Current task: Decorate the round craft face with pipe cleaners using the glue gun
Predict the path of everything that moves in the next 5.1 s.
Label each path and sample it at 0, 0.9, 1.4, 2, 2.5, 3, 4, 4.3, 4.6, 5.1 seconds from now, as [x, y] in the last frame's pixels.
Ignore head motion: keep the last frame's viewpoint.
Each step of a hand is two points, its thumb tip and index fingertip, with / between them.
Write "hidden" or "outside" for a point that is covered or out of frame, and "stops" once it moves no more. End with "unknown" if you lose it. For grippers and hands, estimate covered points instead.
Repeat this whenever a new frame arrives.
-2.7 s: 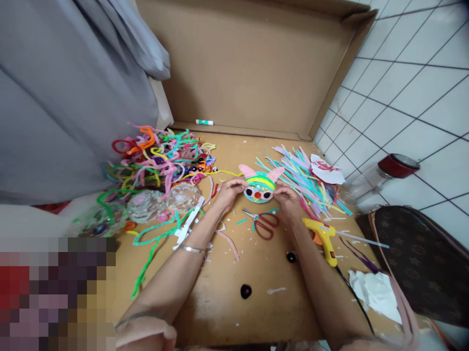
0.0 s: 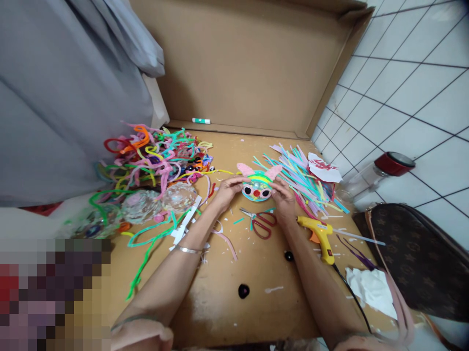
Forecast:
right hand: [270, 190]/[268, 185] [271, 191]/[270, 189] [271, 190]/[272, 189] [271, 189]/[271, 188] [271, 189]/[271, 188] [271, 189]/[270, 188] [272, 179]/[272, 192] [263, 176]/[274, 191] stops

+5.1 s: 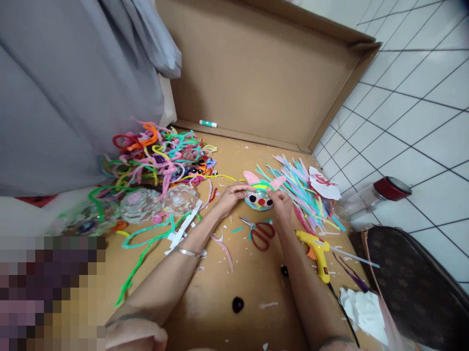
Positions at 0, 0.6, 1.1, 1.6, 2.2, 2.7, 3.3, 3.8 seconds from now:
right hand: [268, 186]/[278, 202] [268, 188]/[276, 203] [269, 190]/[276, 203] [270, 192]/[274, 201] [270, 197]/[273, 198] stops

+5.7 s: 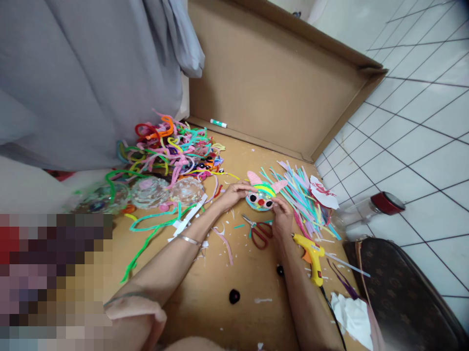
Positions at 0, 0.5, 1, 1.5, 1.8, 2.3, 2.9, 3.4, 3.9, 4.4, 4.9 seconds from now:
left hand: [252, 195]/[254, 194] [252, 196]/[256, 194] [252, 196]/[256, 194] [253, 195]/[256, 193] [252, 195]/[256, 193] [251, 196]/[256, 194] [251, 196]/[254, 194] [251, 196]/[254, 194] [252, 196]/[256, 193] [252, 196]/[258, 194] [256, 199]/[264, 197]
right hand: [273, 202]/[270, 201] [273, 203]/[270, 199] [274, 203]/[271, 197] [275, 203]/[271, 198] [275, 204]/[272, 196] [276, 204]/[271, 196] [275, 203]/[276, 202] [276, 204]/[274, 203] [274, 206]/[271, 203] [278, 205]/[274, 206] [277, 194]/[278, 206]

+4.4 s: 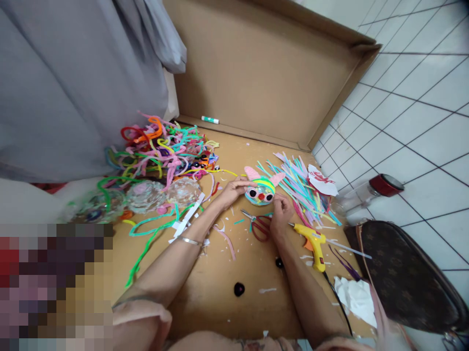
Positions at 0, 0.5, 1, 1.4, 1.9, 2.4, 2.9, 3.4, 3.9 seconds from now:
left hand: [250, 190]/[255, 188] [254, 193]/[262, 190] [255, 193]/[266, 189] [257, 194]/[256, 182] [257, 195]/[260, 179] [258, 194]/[260, 179] [255, 189]/[261, 179] [259, 191]/[258, 180] [260, 193]/[254, 181]
right hand: [276, 197]/[272, 198] [274, 186]/[276, 198] [270, 183]/[281, 194] [270, 184]/[281, 195] [268, 184]/[281, 195] [268, 184]/[281, 195] [268, 184]/[281, 195] [266, 185]/[279, 195] [263, 186]/[279, 196]

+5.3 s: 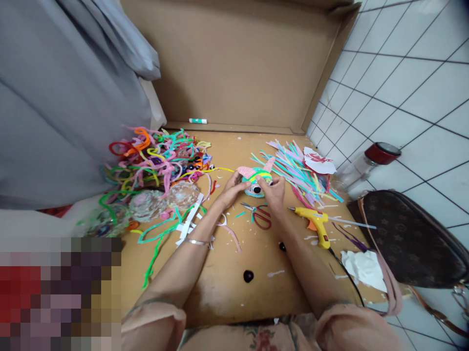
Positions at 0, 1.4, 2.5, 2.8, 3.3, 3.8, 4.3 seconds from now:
right hand: [258, 177]/[273, 181] [252, 179]/[267, 181] [261, 178]/[261, 184] [262, 189]/[257, 185] [261, 198]/[253, 188] [263, 194]/[259, 188] [258, 191]/[256, 190]

